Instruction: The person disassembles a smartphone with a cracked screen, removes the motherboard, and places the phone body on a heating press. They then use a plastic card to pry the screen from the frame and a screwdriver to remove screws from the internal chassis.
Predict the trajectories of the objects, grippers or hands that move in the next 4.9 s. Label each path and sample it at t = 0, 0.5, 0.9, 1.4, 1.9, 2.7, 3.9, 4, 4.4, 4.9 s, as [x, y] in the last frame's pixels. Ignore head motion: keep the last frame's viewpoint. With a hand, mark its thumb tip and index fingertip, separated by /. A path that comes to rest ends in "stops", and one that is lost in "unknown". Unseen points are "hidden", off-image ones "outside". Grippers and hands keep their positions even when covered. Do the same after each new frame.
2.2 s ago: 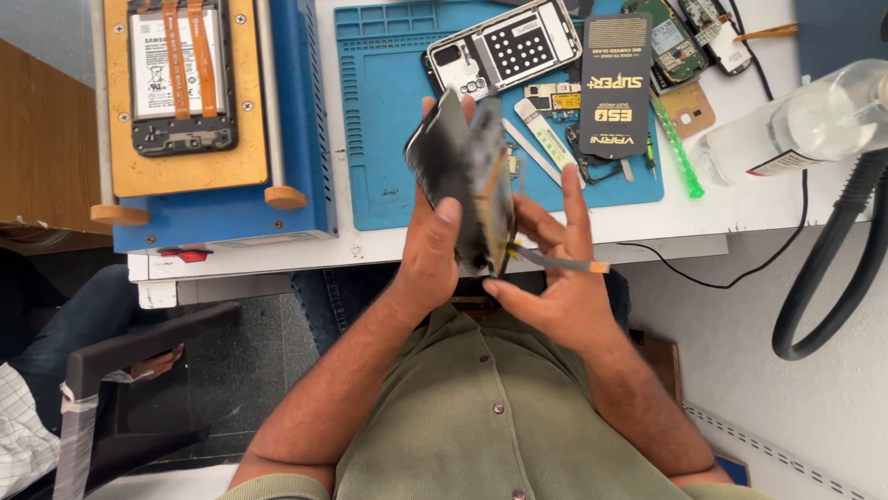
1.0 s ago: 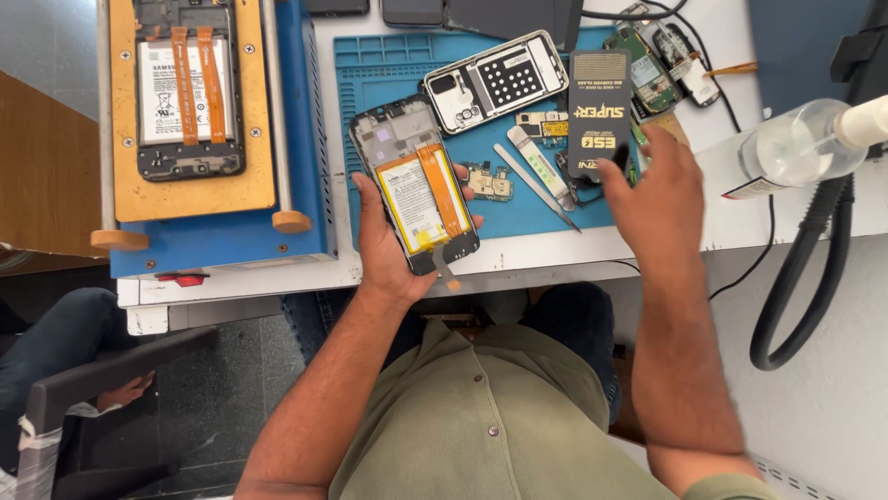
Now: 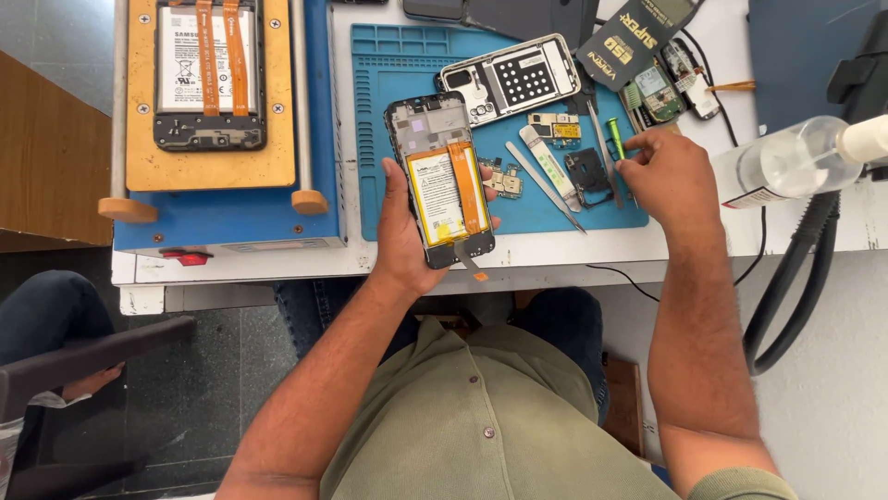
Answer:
opened smartphone body with yellow-edged battery: [440, 181] [444, 168] [450, 163] [459, 161] [458, 161] [460, 161] stops
green precision screwdriver: [620, 153] [633, 191] [497, 273] [470, 259] [457, 259] [463, 282] [462, 261] [456, 266] [453, 255] [462, 247]
left hand: [383, 160]/[469, 150] [385, 145]/[463, 135] [394, 141]/[472, 132] [406, 142]/[480, 135] [409, 142]/[480, 133] [407, 141]/[483, 134] [466, 178]/[488, 144] stops
right hand: [622, 165]/[632, 143] [642, 167]/[653, 159] [514, 245]/[577, 190] [520, 225]/[579, 188] [514, 221]/[572, 189] [502, 273]/[505, 213] [523, 221]/[580, 183] [519, 223]/[573, 190] [510, 222]/[560, 182] [495, 236]/[531, 200]

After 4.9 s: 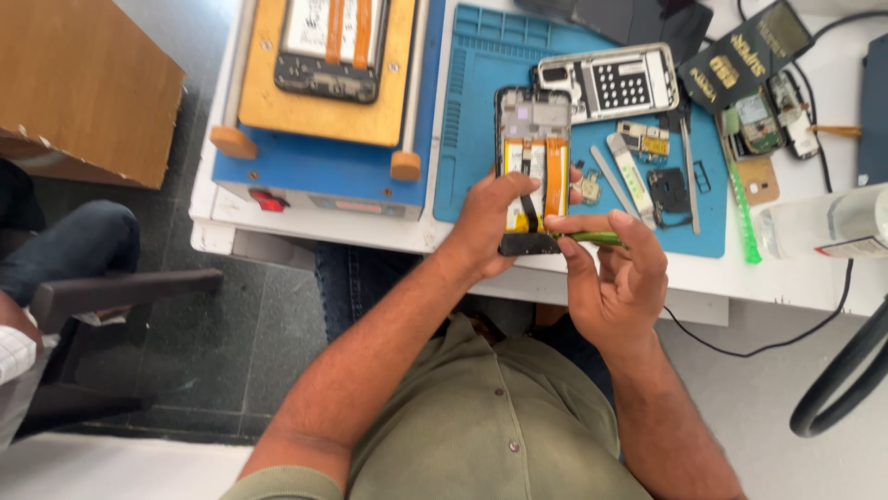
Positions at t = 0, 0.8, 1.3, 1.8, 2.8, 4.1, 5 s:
opened smartphone body with yellow-edged battery: [533, 169] [526, 176] [507, 182] [517, 177] [540, 178] [547, 171] [547, 172]
green precision screwdriver: [590, 236] [580, 236] [565, 232] [577, 226] [607, 217] [619, 216] [576, 237]
left hand: [531, 180]/[560, 152] [525, 187]/[556, 164] [508, 191]/[539, 170] [514, 189]/[551, 174] [538, 188]/[570, 168] [545, 178]/[579, 168] [544, 177]/[578, 169]
right hand: [562, 243]/[617, 210] [574, 243]/[608, 200] [565, 241]/[586, 199] [566, 239]/[604, 190] [561, 234]/[611, 196] [572, 230]/[684, 185] [560, 242]/[617, 211]

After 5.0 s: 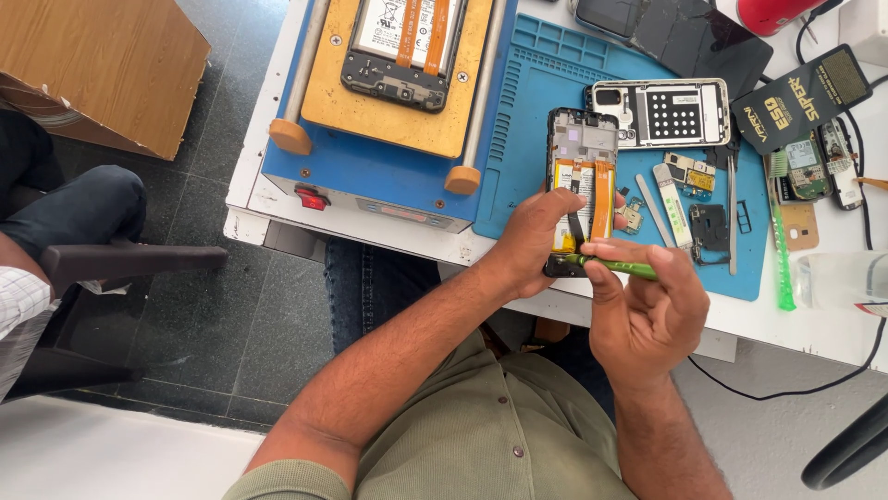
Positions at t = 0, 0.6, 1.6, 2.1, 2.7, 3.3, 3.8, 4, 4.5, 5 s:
green precision screwdriver: [613, 265] [616, 260] [615, 258] [613, 260] [635, 233] [658, 215] [655, 215] [652, 214] [672, 233] [631, 270]
right hand: [594, 268]/[663, 246] [596, 273]/[668, 243] [613, 263]/[663, 218] [593, 268]/[663, 220] [593, 248]/[739, 218] [576, 259]/[633, 188] [573, 261]/[640, 183] [564, 259]/[647, 180] [614, 259]/[657, 201] [583, 272]/[692, 249]

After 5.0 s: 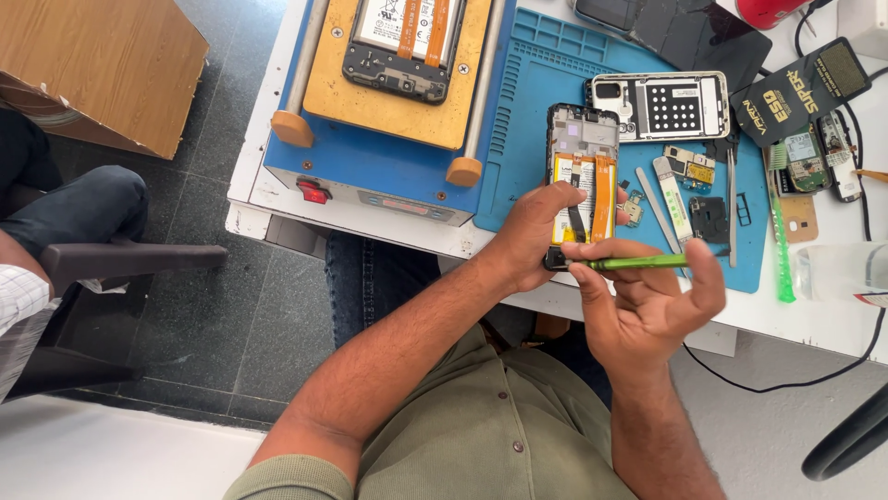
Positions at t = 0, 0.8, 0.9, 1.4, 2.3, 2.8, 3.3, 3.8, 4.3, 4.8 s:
green precision screwdriver: [631, 262] [611, 272] [611, 271] [606, 271] [609, 255] [612, 261] [624, 248] [671, 220] [652, 205] [653, 207]
right hand: [584, 266]/[692, 241] [591, 274]/[663, 256] [600, 278]/[658, 251] [611, 276]/[661, 248] [608, 269]/[659, 223] [603, 269]/[666, 226] [585, 261]/[711, 220] [611, 238]/[664, 201] [578, 249]/[638, 173] [575, 248]/[665, 164]

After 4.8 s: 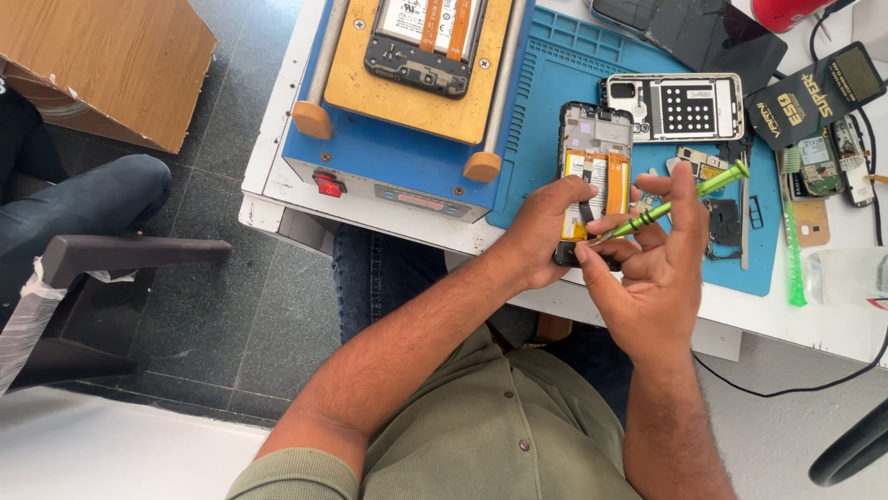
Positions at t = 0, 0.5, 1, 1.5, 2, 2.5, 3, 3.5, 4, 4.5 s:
green precision screwdriver: [666, 208] [666, 253] [660, 263] [641, 264] [640, 265] [637, 259] [639, 257] [636, 259] [635, 260] [671, 235]
right hand: [586, 249]/[680, 165] [634, 259]/[740, 231] [621, 265]/[756, 247] [607, 271]/[709, 246] [634, 272]/[694, 243] [634, 271]/[689, 229] [634, 266]/[694, 218] [630, 269]/[680, 228] [608, 269]/[711, 226] [620, 247]/[744, 203]

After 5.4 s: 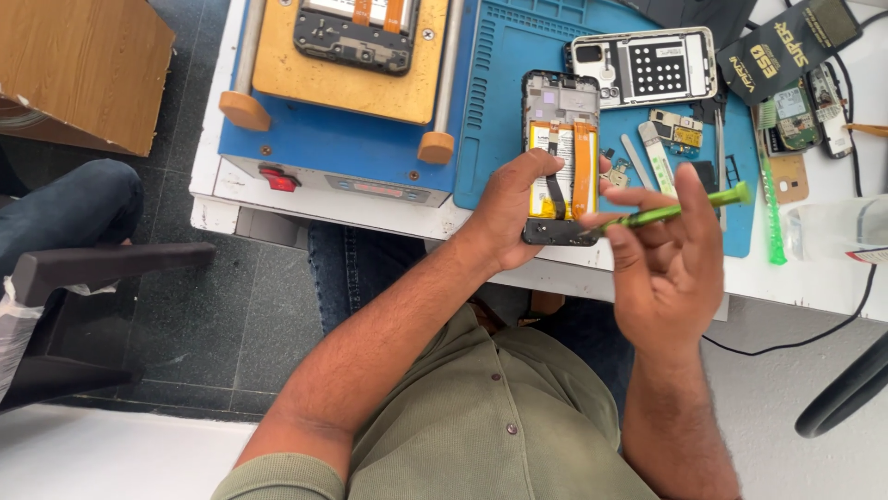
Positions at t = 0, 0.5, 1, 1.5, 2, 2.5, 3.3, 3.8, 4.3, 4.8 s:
green precision screwdriver: [666, 211] [657, 227] [632, 237] [627, 239] [631, 233] [634, 235] [638, 221] [644, 177] [639, 163] [663, 218]
right hand: [618, 226]/[690, 176] [606, 238]/[751, 209] [595, 249]/[686, 210] [619, 240]/[668, 202] [627, 235]/[673, 190] [636, 238]/[687, 188] [606, 239]/[703, 178] [583, 208]/[617, 156] [572, 211]/[636, 131] [621, 230]/[761, 196]

